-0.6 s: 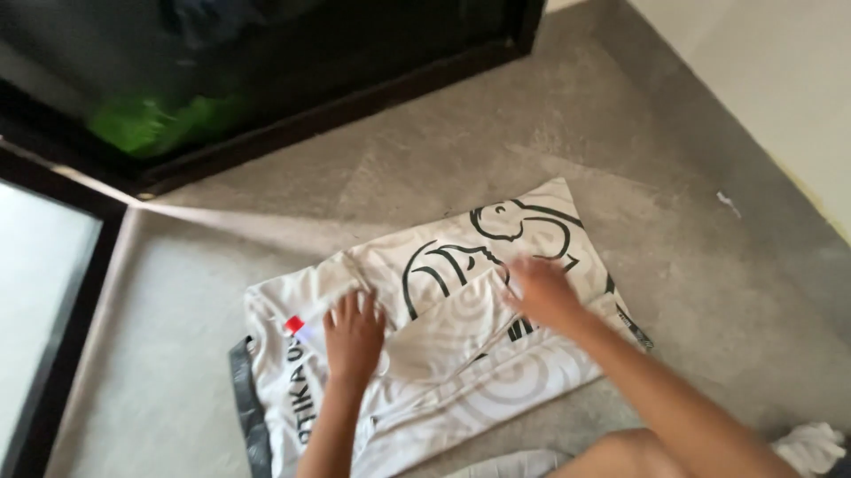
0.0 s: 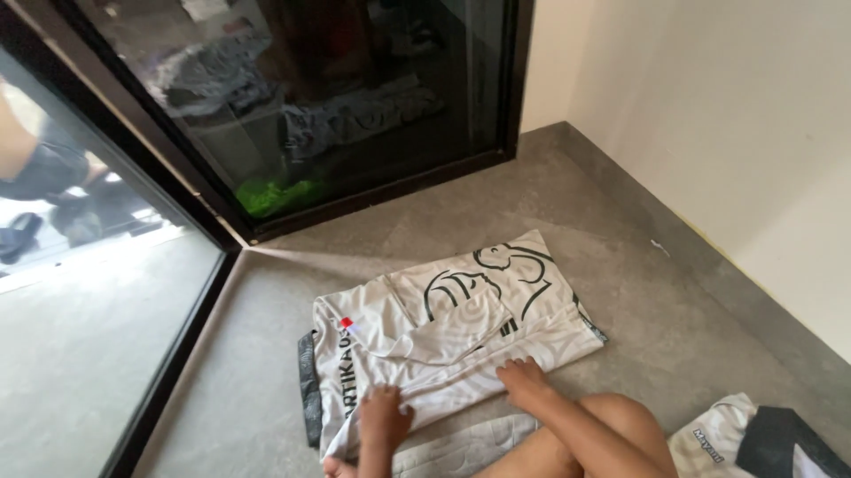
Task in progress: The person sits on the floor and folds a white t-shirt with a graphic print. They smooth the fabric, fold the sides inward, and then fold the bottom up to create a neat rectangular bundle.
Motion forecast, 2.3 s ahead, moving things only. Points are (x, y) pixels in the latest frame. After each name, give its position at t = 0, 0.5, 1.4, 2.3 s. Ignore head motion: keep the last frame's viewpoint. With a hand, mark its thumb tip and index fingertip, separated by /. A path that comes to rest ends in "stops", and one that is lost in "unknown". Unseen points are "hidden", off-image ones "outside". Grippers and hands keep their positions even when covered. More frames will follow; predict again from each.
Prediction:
left hand: (408, 407)/(399, 398) (410, 419)/(409, 415) (413, 437)/(409, 425) (417, 441)/(410, 429)
right hand: (512, 394)/(504, 381) (527, 381)/(513, 377) (519, 401)/(516, 398) (521, 402)/(517, 396)

